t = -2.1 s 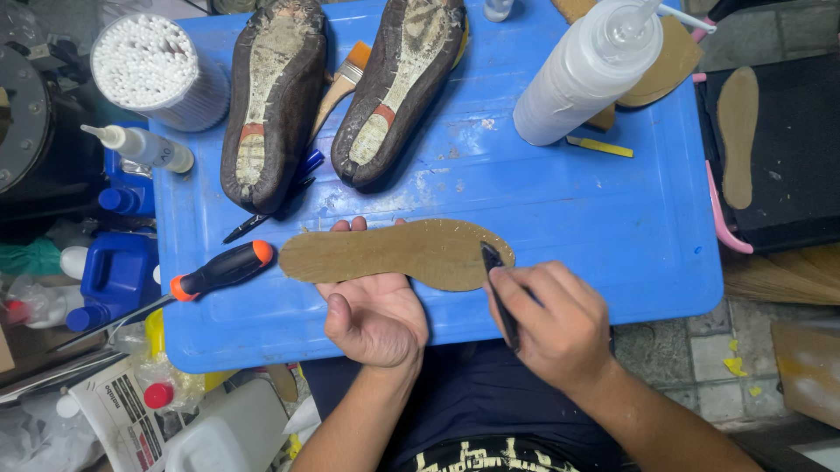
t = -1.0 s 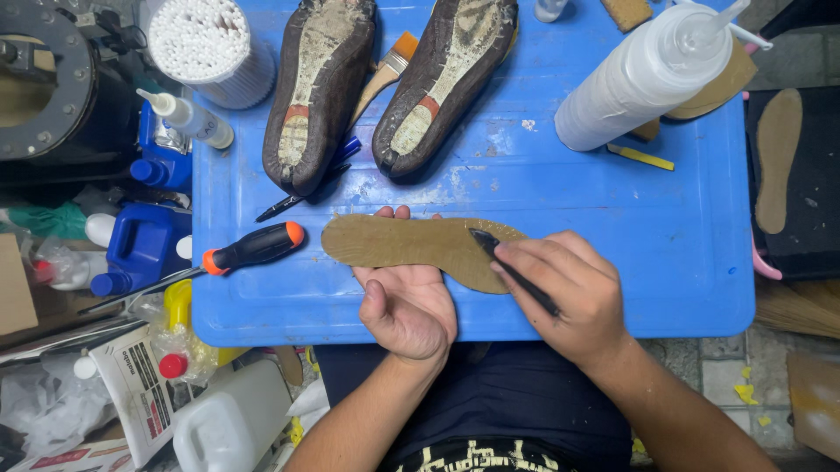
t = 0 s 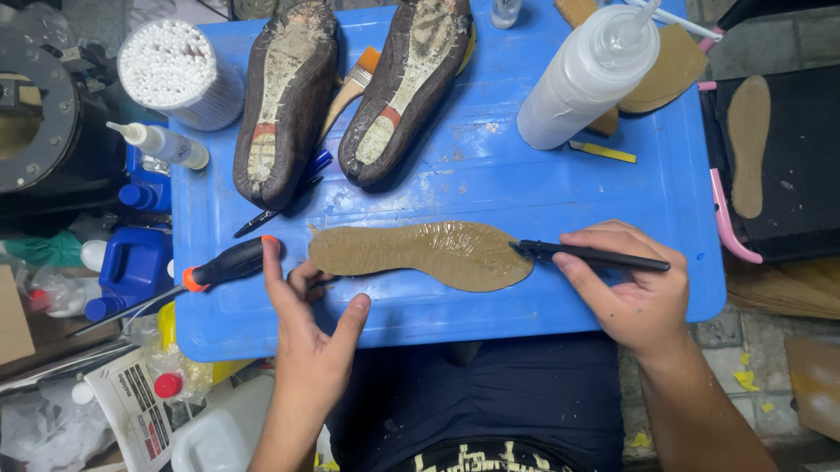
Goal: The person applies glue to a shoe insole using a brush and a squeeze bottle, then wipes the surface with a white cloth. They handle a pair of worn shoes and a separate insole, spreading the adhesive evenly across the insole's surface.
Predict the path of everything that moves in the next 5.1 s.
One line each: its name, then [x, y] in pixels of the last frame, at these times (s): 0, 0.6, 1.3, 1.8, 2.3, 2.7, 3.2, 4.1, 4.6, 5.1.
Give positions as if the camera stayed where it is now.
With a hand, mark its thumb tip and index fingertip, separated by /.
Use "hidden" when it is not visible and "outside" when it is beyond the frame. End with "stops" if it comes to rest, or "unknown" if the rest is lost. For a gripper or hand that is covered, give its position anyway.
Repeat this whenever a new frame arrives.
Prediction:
tan shoe insole: [423, 250] [427, 253] [453, 238] [456, 245] [473, 226] [465, 243] stops
black glue brush: [591, 256] [505, 289] [555, 226] [537, 172] [663, 214] [661, 194] [627, 215] [603, 259] [647, 194] [624, 208]
large white squeeze bottle: [587, 79] [587, 79] [587, 79] [586, 78] [705, 112] [649, 126] [612, 151] [580, 202] [632, 130] [656, 128]
left hand: [364, 301]/[270, 243] [420, 294]/[407, 219] [459, 276]/[417, 207] [469, 298]/[412, 206] [480, 273]/[437, 184] [379, 232]/[375, 240] [396, 236]/[388, 247] [359, 238]/[356, 248] stops
right hand: [563, 257]/[572, 239] [490, 283]/[491, 265] [583, 173]/[568, 158] [625, 101]/[506, 99] [727, 132]/[670, 118] [597, 166]/[655, 117] [558, 186]/[598, 146] [534, 241]/[564, 195] [581, 161]/[647, 115] [694, 116]/[638, 124]

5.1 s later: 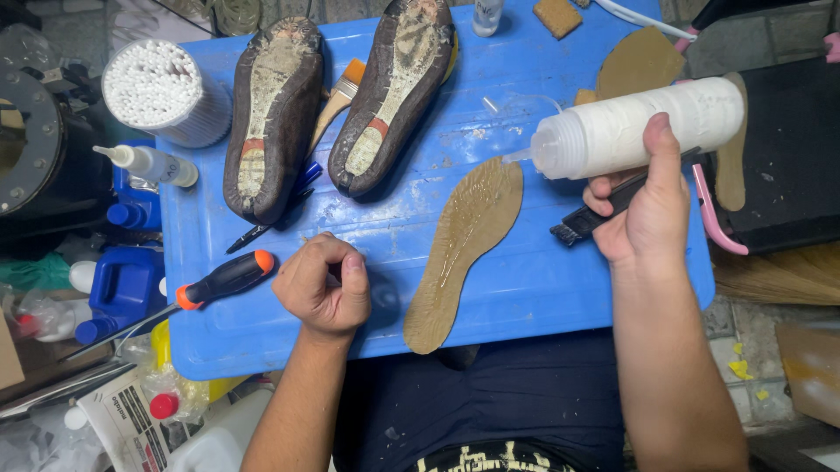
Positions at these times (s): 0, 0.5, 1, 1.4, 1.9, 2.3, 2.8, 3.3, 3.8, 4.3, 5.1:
tan shoe insole: [459, 248] [459, 248] [459, 248] [464, 242] [463, 231] [454, 241] [452, 229] [449, 229] [453, 228] [460, 224] [463, 224]
black glue brush: [610, 207] [532, 141] [545, 193] [569, 182] [477, 279] [512, 211] [448, 285] [476, 242] [442, 288] [537, 202] [530, 201]
large white squeeze bottle: [637, 128] [552, 49] [542, 51] stops
left hand: [356, 249]/[350, 260] [352, 246]/[347, 258] [363, 240]/[358, 253] [466, 296]/[410, 225] [465, 279]/[420, 216] [440, 317]/[400, 244] [420, 323]/[378, 242] [414, 320]/[375, 240] [417, 316]/[382, 236] stops
right hand: [672, 116]/[619, 124] [613, 44]/[530, 42] [585, 108]/[544, 105] [570, 173]/[555, 164] [480, 290]/[469, 259] [501, 211]/[506, 190] [462, 299]/[442, 268] [463, 247]/[467, 228] [434, 299]/[431, 276] [525, 203]/[528, 193] [510, 203]/[516, 182]

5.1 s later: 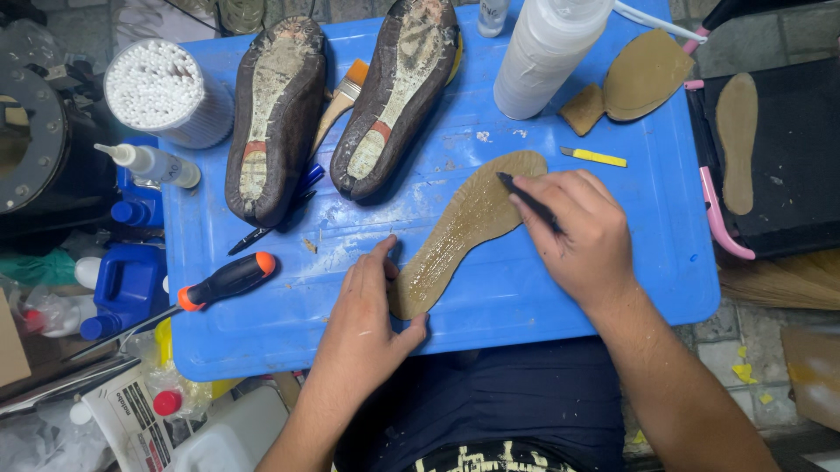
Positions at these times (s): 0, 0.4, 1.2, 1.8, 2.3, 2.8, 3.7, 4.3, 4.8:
tan shoe insole: [463, 227] [454, 229] [456, 226] [458, 224] [457, 226] [450, 235] [479, 209] [502, 265] [569, 292]
black glue brush: [532, 205] [513, 212] [528, 227] [545, 226] [507, 251] [528, 216] [591, 185] [625, 192] [640, 305]
left hand: [421, 319]/[388, 237] [408, 310]/[379, 232] [405, 305]/[380, 231] [404, 306]/[377, 232] [404, 308]/[379, 235] [393, 320]/[354, 250] [460, 270]/[438, 192] [489, 290]/[463, 221] [545, 323]/[511, 226]
right hand: [511, 206]/[518, 185] [511, 226]/[497, 201] [519, 241]/[509, 215] [533, 238]/[526, 211] [517, 252]/[493, 232] [512, 214]/[519, 206] [637, 150]/[600, 161] [656, 160]/[629, 159] [666, 275]/[628, 261]

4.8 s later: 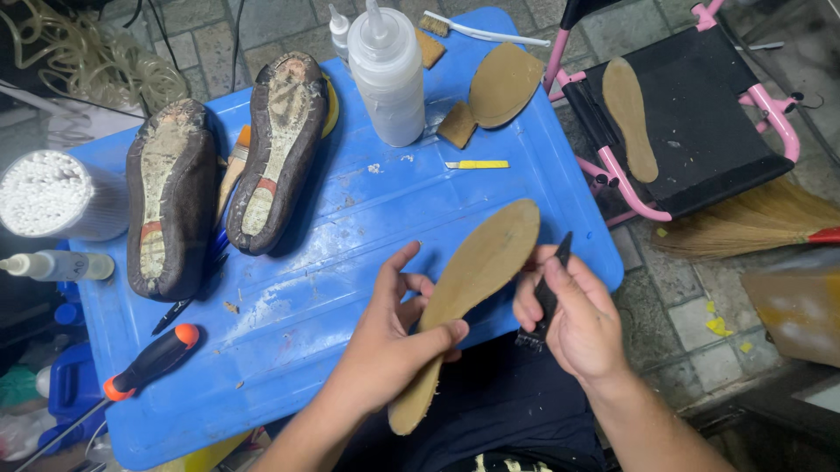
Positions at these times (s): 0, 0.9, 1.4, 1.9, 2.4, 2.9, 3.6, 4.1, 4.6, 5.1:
tan shoe insole: [454, 295] [677, 186] [700, 149] [695, 144] [688, 137] [676, 125] stops
black glue brush: [546, 291] [741, 204] [757, 97] [604, 151] [371, 235] [381, 223] [385, 213] stops
worn brown shoe: [277, 152] [277, 152] [277, 152] [277, 152] [290, 168] [307, 172] [313, 165] [315, 165] [320, 172] [322, 180]
left hand: [457, 329]/[420, 246] [497, 252]/[504, 218] [525, 272]/[532, 254] [385, 225]/[361, 197] [332, 229]/[253, 165] [307, 219]/[277, 175] [318, 215]/[280, 179] [318, 232]/[282, 182] [320, 239]/[286, 183] [320, 246]/[289, 185]
right hand: [560, 259]/[528, 253] [746, 150]/[713, 157] [708, 115]/[727, 109] unknown

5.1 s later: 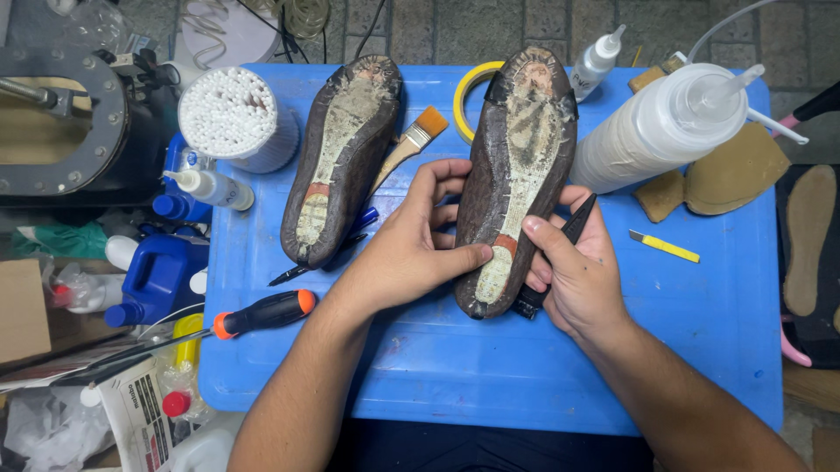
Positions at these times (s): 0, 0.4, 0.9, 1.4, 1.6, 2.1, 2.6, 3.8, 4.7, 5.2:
tan shoe insole: [807, 236] [807, 236] [807, 236] [807, 236] [807, 236] [793, 202] outside [553, 288] [549, 291] [548, 299]
black glue brush: [562, 246] [540, 255] [549, 245] [577, 293] outside outside outside [670, 268] stops
worn brown shoe: [516, 181] [490, 159] [491, 135] [486, 133] [482, 123] [486, 141] stops
left hand: [494, 258]/[471, 169] [508, 266]/[424, 135] [491, 236]/[439, 116] [495, 231]/[464, 119] [500, 231]/[482, 120] [505, 215]/[512, 155] [588, 359]/[602, 325] [563, 276]/[573, 263] [555, 262]/[569, 249] [557, 272]/[568, 253]
right hand: [534, 222]/[548, 200] [536, 206]/[513, 185] [544, 197]/[517, 173] [543, 275]/[535, 265] [790, 340]/[780, 320] [753, 247]/[794, 256] outside/[823, 317] [617, 252]/[605, 234] [607, 262]/[600, 235] [617, 251]/[610, 228]

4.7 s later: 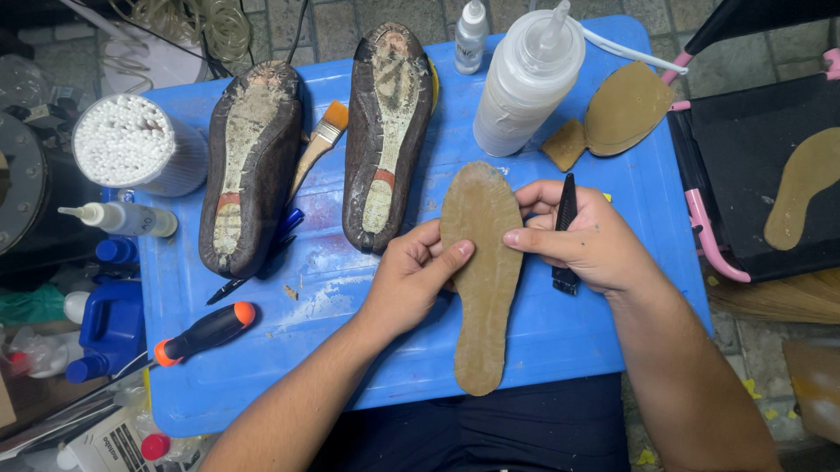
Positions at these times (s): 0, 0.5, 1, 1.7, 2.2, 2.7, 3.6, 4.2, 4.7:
tan shoe insole: [483, 275] [486, 283] [488, 297] [484, 307] [491, 321] [476, 296] stops
black glue brush: [566, 232] [571, 229] [568, 231] [577, 225] [636, 215] [494, 305] [260, 453] [429, 364] [495, 274]
left hand: [466, 247]/[481, 231] [469, 255]/[480, 236] [482, 231]/[479, 216] [483, 232]/[478, 219] [469, 353]/[455, 301] outside outside outside/[291, 436] [408, 314]/[387, 290]
right hand: [512, 237]/[504, 213] [519, 225]/[512, 204] [511, 229]/[506, 217] [534, 205]/[522, 199] [701, 169]/[636, 190] unknown

